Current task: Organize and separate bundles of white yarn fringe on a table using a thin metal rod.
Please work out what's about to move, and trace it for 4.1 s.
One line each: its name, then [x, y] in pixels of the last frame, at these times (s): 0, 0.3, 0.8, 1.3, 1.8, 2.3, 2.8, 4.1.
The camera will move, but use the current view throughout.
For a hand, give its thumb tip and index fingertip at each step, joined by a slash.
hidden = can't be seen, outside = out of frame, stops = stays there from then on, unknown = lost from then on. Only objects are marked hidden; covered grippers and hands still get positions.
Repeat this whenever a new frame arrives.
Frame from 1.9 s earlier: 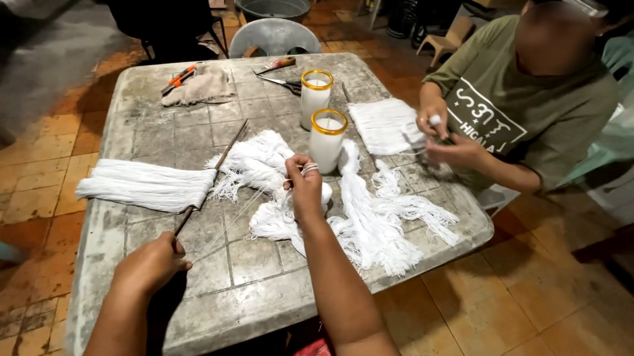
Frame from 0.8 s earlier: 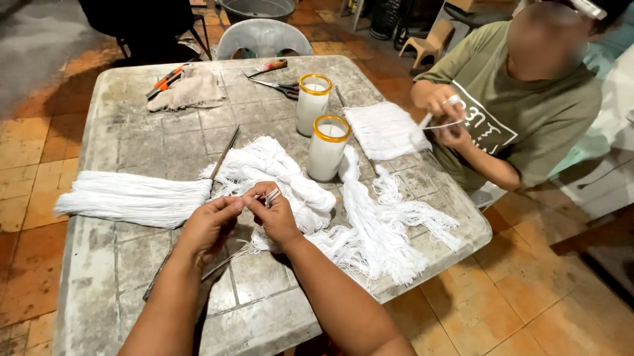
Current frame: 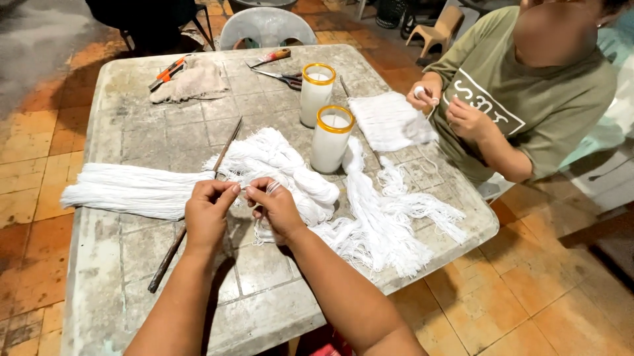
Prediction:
white yarn strands: [246, 188] [247, 189] [251, 190] [254, 188] [248, 204] [278, 189] [322, 177] [270, 186]
left hand: [238, 186]/[233, 182] [244, 192]/[239, 188] [245, 189]/[243, 187] [249, 193]/[246, 188] [243, 190]/[244, 187] [240, 203]/[242, 203] [249, 210]/[250, 206] [50, 181]/[64, 167]
right hand: [247, 190]/[250, 187] [249, 187]/[249, 188] [252, 191]/[251, 187] [268, 176]/[259, 176] [231, 245]/[229, 231] [317, 165]/[297, 154] [305, 169]/[325, 145] [246, 192]/[249, 172]

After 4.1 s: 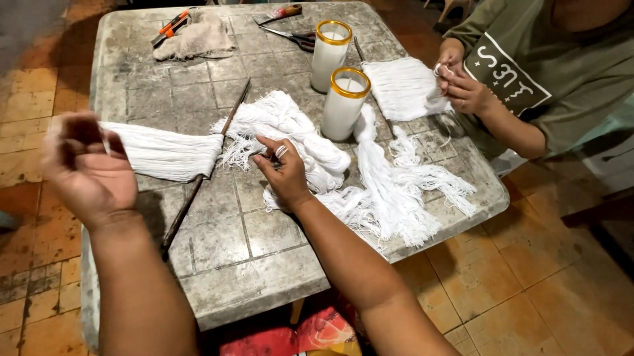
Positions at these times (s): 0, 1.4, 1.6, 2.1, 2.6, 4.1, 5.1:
white yarn strands: [280, 151] [258, 149] [262, 150] [269, 158] [242, 192] [239, 200] [279, 158]
left hand: [55, 135]/[67, 120] [253, 152]/[250, 147] [254, 153]/[252, 149] [266, 155]/[262, 164] [206, 238]/[196, 244] [200, 250]/[196, 253] [269, 148]/[271, 148]
right hand: [255, 157]/[259, 136] [258, 158]/[260, 147] [269, 152]/[264, 146] [275, 143]/[271, 149] [287, 136]/[284, 148] [284, 138]/[283, 149] [263, 167]/[274, 159]

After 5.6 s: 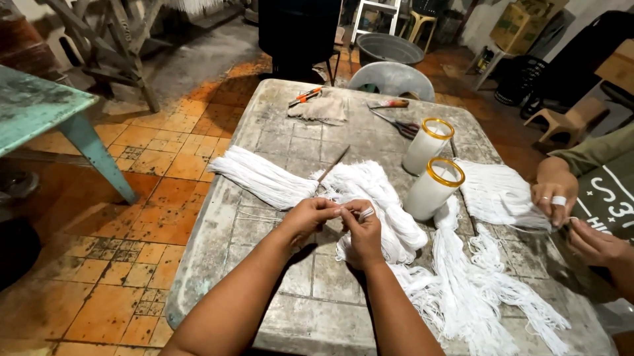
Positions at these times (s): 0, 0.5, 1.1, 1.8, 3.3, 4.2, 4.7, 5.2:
white yarn strands: [347, 211] [343, 236] [346, 213] [352, 212] [364, 217] [385, 210] [383, 212] [334, 223]
left hand: [344, 212]/[342, 209] [352, 235]/[353, 226] [341, 212]/[339, 209] [348, 214]/[346, 209] [333, 207]/[328, 205] [345, 258]/[342, 252] [340, 229]/[340, 226] [280, 168]/[281, 173]
right hand: [341, 208]/[344, 210] [338, 218]/[327, 209] [349, 213]/[348, 214] [357, 210]/[355, 209] [453, 216]/[454, 198] [366, 203]/[379, 190] [368, 202]/[371, 191] [343, 210]/[346, 208]

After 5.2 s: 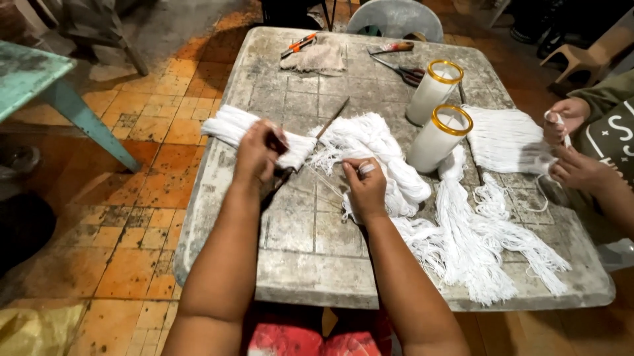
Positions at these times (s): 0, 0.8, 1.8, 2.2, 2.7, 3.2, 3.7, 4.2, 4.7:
white yarn strands: [327, 179] [314, 177] [311, 195] [304, 199] [307, 203] [311, 206] [312, 206] [314, 201] [352, 160]
left hand: [266, 123]/[267, 129] [308, 177]/[307, 176] [276, 217]/[276, 218] [253, 230]/[249, 226] [269, 231]/[266, 227] [279, 241]/[272, 240] [276, 244]/[274, 241] [276, 241]/[270, 238] [202, 172]/[194, 169]
right hand: [337, 165]/[339, 163] [322, 182]/[319, 171] [351, 158]/[351, 164] [353, 156]/[351, 164] [353, 156]/[351, 163] [353, 154]/[351, 163] [352, 155]/[351, 163] [354, 154]/[353, 161] [336, 158]/[339, 157]

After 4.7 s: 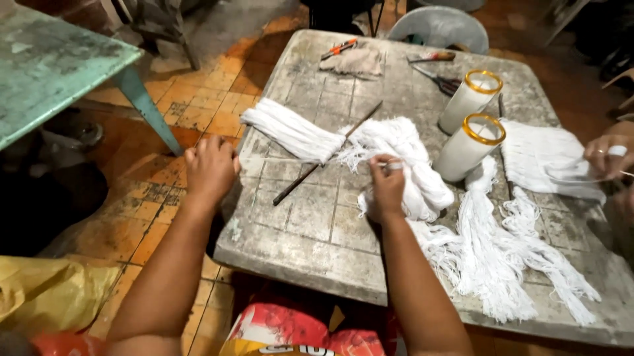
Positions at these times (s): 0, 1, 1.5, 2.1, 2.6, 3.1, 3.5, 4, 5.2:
white yarn strands: [381, 165] [363, 155] [360, 161] [367, 158] [369, 155] [376, 156] [374, 170] [396, 169] [351, 179]
left hand: [236, 161]/[230, 156] [361, 157]/[359, 156] [364, 156]/[365, 153] [362, 161]/[360, 158] [363, 154]/[363, 150] [366, 155]/[367, 151] [370, 169]/[372, 161] [354, 172]/[352, 169] [321, 179]/[321, 178]
right hand: [365, 161]/[369, 161] [365, 153]/[365, 155] [362, 158]/[360, 162] [368, 153]/[366, 157] [368, 157]/[369, 152] [390, 152]/[384, 149] [342, 170]/[391, 121] [497, 173]/[492, 155] [361, 155]/[360, 150]

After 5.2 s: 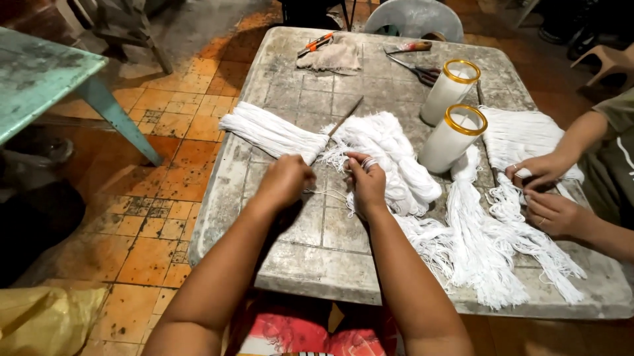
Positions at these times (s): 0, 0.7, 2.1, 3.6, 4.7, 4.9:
white yarn strands: [342, 183] [356, 162] [348, 168] [343, 184] [335, 188] [329, 192]
left hand: [311, 185]/[310, 184] [215, 121]/[205, 122] [343, 173]/[342, 168] [309, 203]/[306, 208] [294, 226]/[303, 225] [284, 216]/[290, 212]
right hand: [350, 159]/[348, 153] [349, 161]/[347, 156] [345, 168]/[346, 169] [379, 163]/[381, 165] [388, 163]/[387, 166] [388, 162]/[387, 165]

